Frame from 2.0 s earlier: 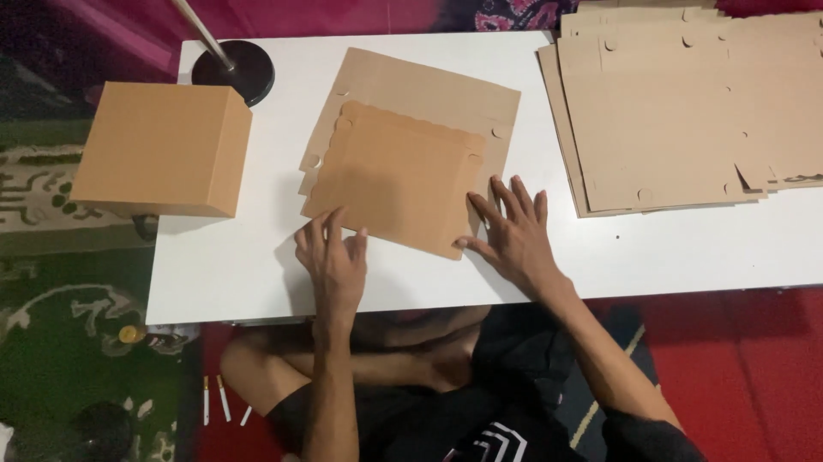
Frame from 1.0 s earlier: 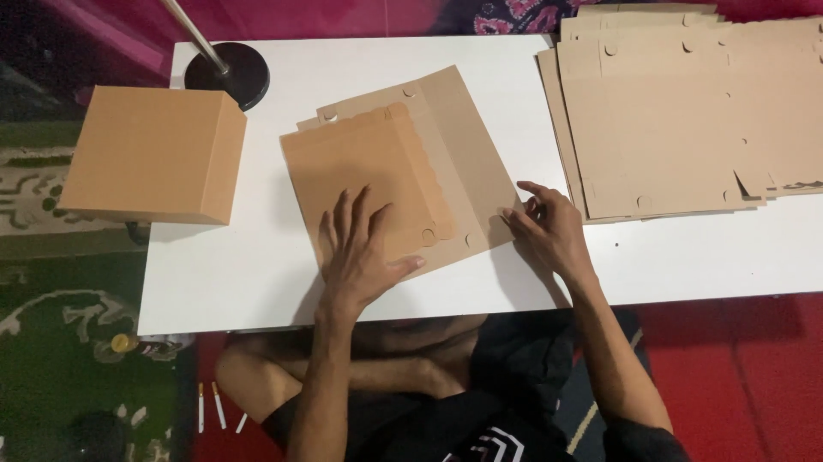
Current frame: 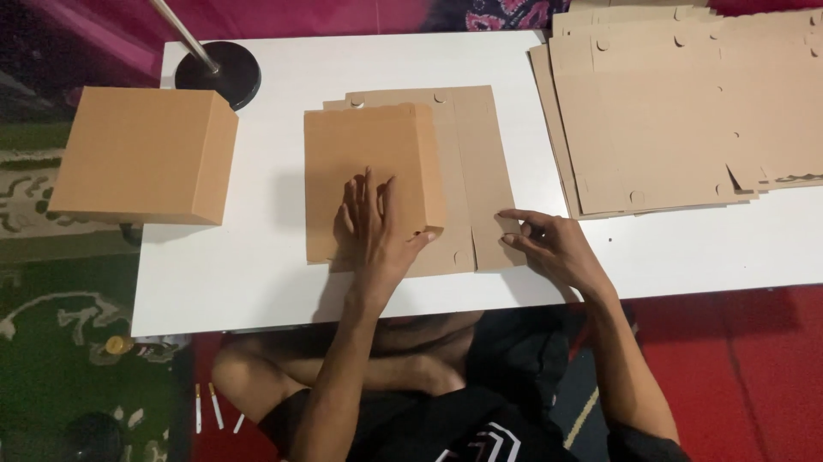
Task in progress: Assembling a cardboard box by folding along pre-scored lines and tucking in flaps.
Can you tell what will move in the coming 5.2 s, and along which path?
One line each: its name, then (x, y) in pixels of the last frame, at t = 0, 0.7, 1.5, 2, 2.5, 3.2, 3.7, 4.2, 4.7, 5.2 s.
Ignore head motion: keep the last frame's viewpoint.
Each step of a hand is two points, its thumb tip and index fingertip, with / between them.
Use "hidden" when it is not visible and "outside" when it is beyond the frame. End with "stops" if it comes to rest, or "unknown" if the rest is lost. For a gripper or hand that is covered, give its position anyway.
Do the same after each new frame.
brown cardboard box blank with scalloped lid: (409, 182) (348, 181) (350, 183) (347, 188) (371, 185) (381, 180) (400, 182) (410, 193) (409, 187) (411, 185)
left hand: (434, 235)/(396, 179) (188, 245)/(186, 229) (271, 244)/(255, 239) (293, 260)/(287, 254) (322, 263)/(332, 249) (370, 238)/(369, 236) (382, 232)/(383, 229) (407, 246)/(407, 242) (457, 244)/(452, 244) (482, 237)/(483, 216)
right hand: (509, 243)/(503, 219) (515, 274)/(509, 222) (524, 225)/(520, 221) (518, 246)/(511, 236) (535, 240)/(535, 234) (538, 226)/(548, 205) (557, 219)/(567, 197) (570, 213)/(594, 184) (544, 217)/(544, 197) (548, 218)/(543, 201)

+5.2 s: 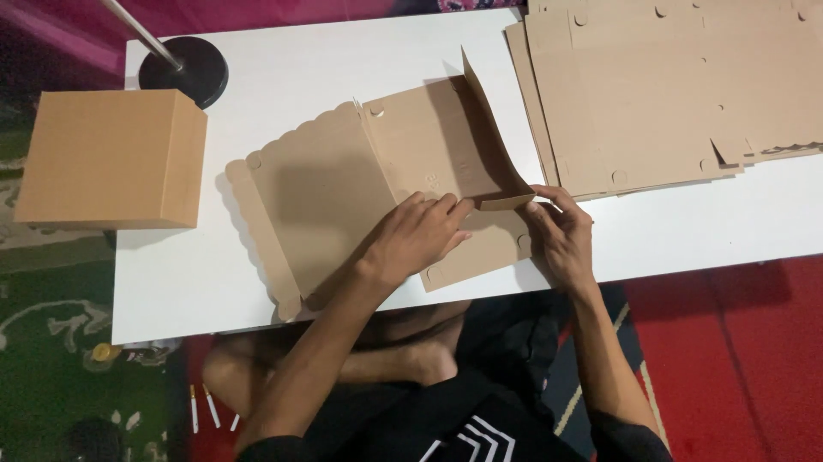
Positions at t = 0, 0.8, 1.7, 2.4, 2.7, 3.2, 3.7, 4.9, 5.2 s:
left hand: (465, 227)/(465, 205) (487, 211)/(484, 212) (489, 206)/(490, 204) (483, 208)/(501, 199) (484, 209)/(509, 198) (485, 215)/(510, 198) (481, 215)/(513, 198) (490, 225)/(508, 213) (499, 222)/(503, 212)
right hand: (531, 204)/(525, 187) (530, 243)/(541, 208) (532, 209)/(535, 199) (523, 199)/(528, 196) (523, 201)/(528, 197) (524, 202)/(529, 198) (523, 202)/(532, 186) (518, 212)/(522, 206) (521, 212)/(526, 211)

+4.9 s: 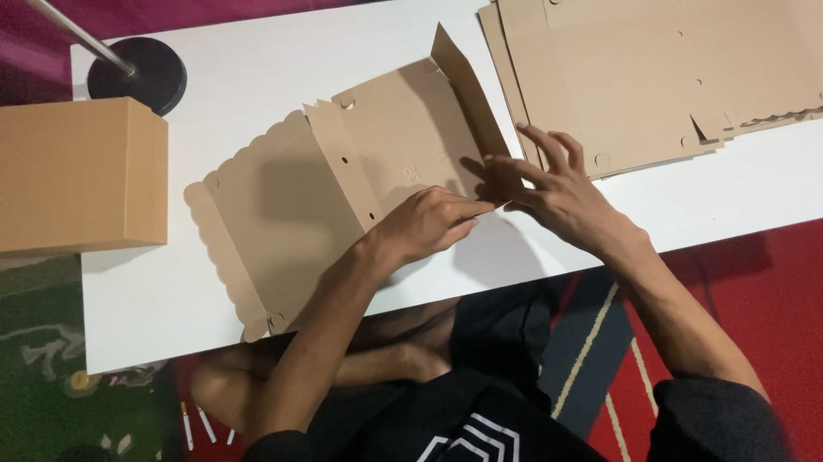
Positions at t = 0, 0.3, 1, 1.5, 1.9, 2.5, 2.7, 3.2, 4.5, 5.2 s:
brown cardboard box blank with scalloped lid: (363, 180) (362, 174) (356, 174) (372, 163) (380, 161) (378, 161) (379, 160) (374, 149) stops
left hand: (472, 220)/(491, 206) (482, 217)/(485, 206) (367, 256)/(369, 248) (401, 223)/(408, 222) (410, 215)/(420, 211) (412, 215)/(422, 205) (411, 216)/(422, 203) (405, 215)/(414, 200) (402, 219)/(404, 213) (399, 218)/(403, 215)
right hand: (501, 204)/(504, 197) (504, 203)/(508, 202) (419, 255)/(418, 227) (420, 237)/(427, 228) (427, 227)/(436, 221) (425, 230)/(434, 216) (420, 230)/(428, 212) (414, 232)/(420, 202) (416, 211)/(417, 215) (430, 225)/(431, 225)

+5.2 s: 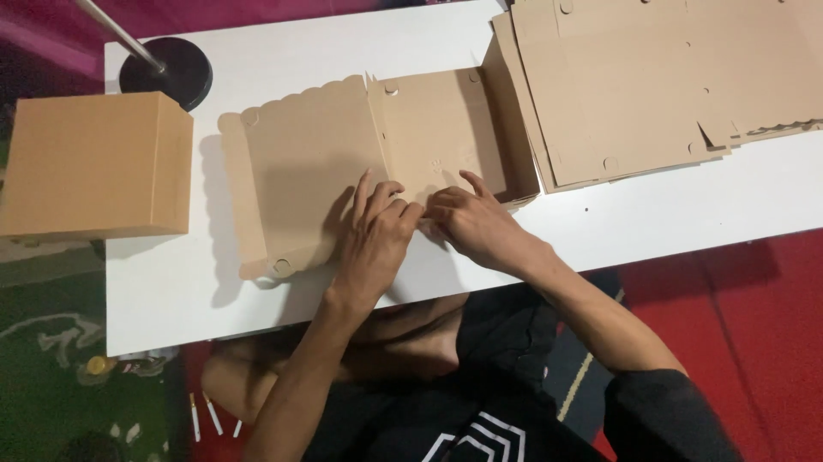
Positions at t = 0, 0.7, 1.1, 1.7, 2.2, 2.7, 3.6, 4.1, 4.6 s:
brown cardboard box blank with scalloped lid: (388, 151) (385, 160) (392, 181) (421, 185) (479, 170) (477, 167) (475, 155) (470, 146) (461, 136)
left hand: (410, 220)/(414, 217) (369, 222)/(349, 220) (308, 180)/(325, 171) (394, 327)/(395, 289) (383, 293)/(370, 264) (391, 279)/(393, 252) (398, 249)/(397, 239) (394, 243)/(398, 241) (399, 241)/(400, 236)
right hand: (439, 227)/(441, 228) (537, 162)/(530, 142) (491, 262)/(487, 248) (536, 158)/(525, 127) (593, 155)/(583, 150) (541, 235)/(527, 215) (456, 289)/(454, 266) (446, 267)/(443, 245) (413, 241)/(417, 235)

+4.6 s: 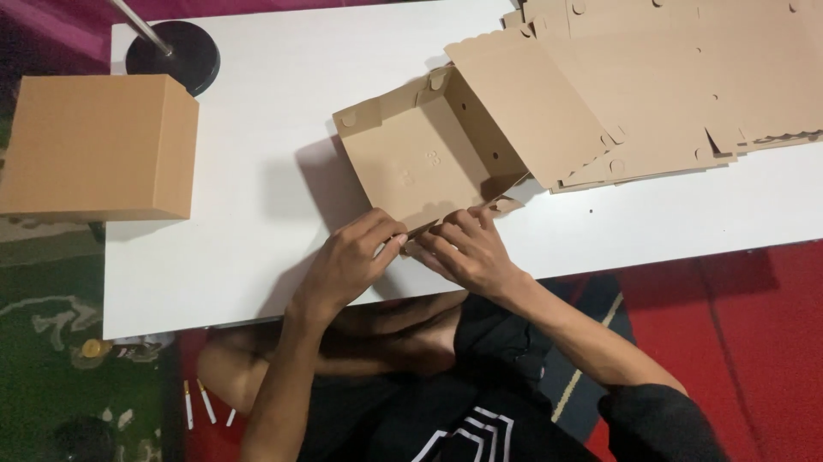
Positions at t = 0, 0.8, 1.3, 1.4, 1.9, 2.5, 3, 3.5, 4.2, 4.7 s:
brown cardboard box blank with scalloped lid: (471, 139) (474, 141) (477, 143) (478, 141) (478, 137) (482, 144) (483, 145) (487, 154) (464, 143) (458, 143)
left hand: (403, 240)/(404, 236) (403, 233)/(413, 230) (405, 233)/(414, 227) (404, 233)/(414, 228) (399, 254)/(407, 232) (405, 245)/(401, 233) (402, 237)/(405, 230) (425, 244)/(405, 208) (466, 201)/(468, 203) (466, 205)/(475, 205)
right hand: (417, 241)/(421, 235) (411, 236)/(421, 252) (411, 233)/(425, 252) (411, 233)/(426, 251) (409, 232)/(420, 230) (413, 242)/(418, 230) (413, 231)/(419, 233) (519, 233)/(514, 223) (471, 226)/(460, 236) (477, 217)/(469, 223)

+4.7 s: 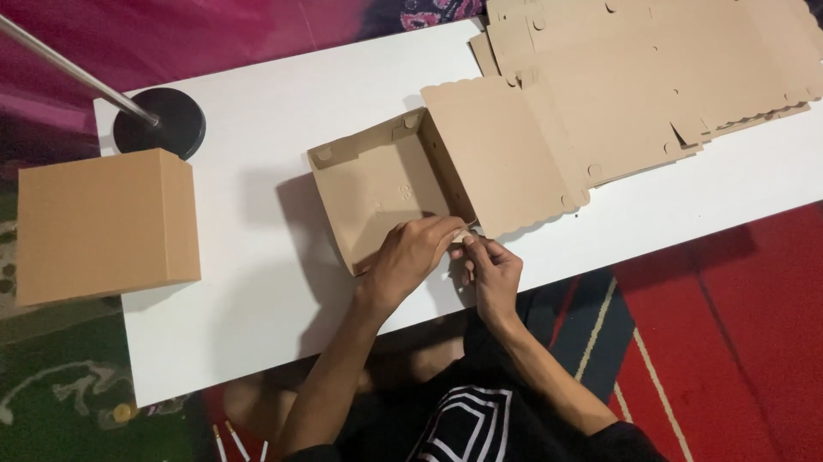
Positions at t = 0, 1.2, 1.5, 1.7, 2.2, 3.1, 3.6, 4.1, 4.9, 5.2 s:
brown cardboard box blank with scalloped lid: (440, 173) (434, 177) (431, 179) (429, 176) (429, 177) (430, 180) (435, 185) (439, 191) stops
left hand: (456, 230)/(464, 228) (437, 245)/(447, 230) (438, 239)/(440, 238) (439, 234)/(439, 234) (438, 236)/(435, 238) (366, 262)/(363, 261) (362, 269)/(357, 269) (343, 154)/(342, 149) (374, 199)/(373, 170) (407, 261)/(414, 242)
right hand: (468, 237)/(461, 243) (464, 233)/(463, 220) (451, 233)/(455, 231) (450, 233)/(446, 223) (443, 235)/(451, 229) (435, 241)/(440, 237) (430, 251)/(441, 241) (432, 138)/(426, 131) (470, 146)/(462, 121) (551, 197)/(558, 178)

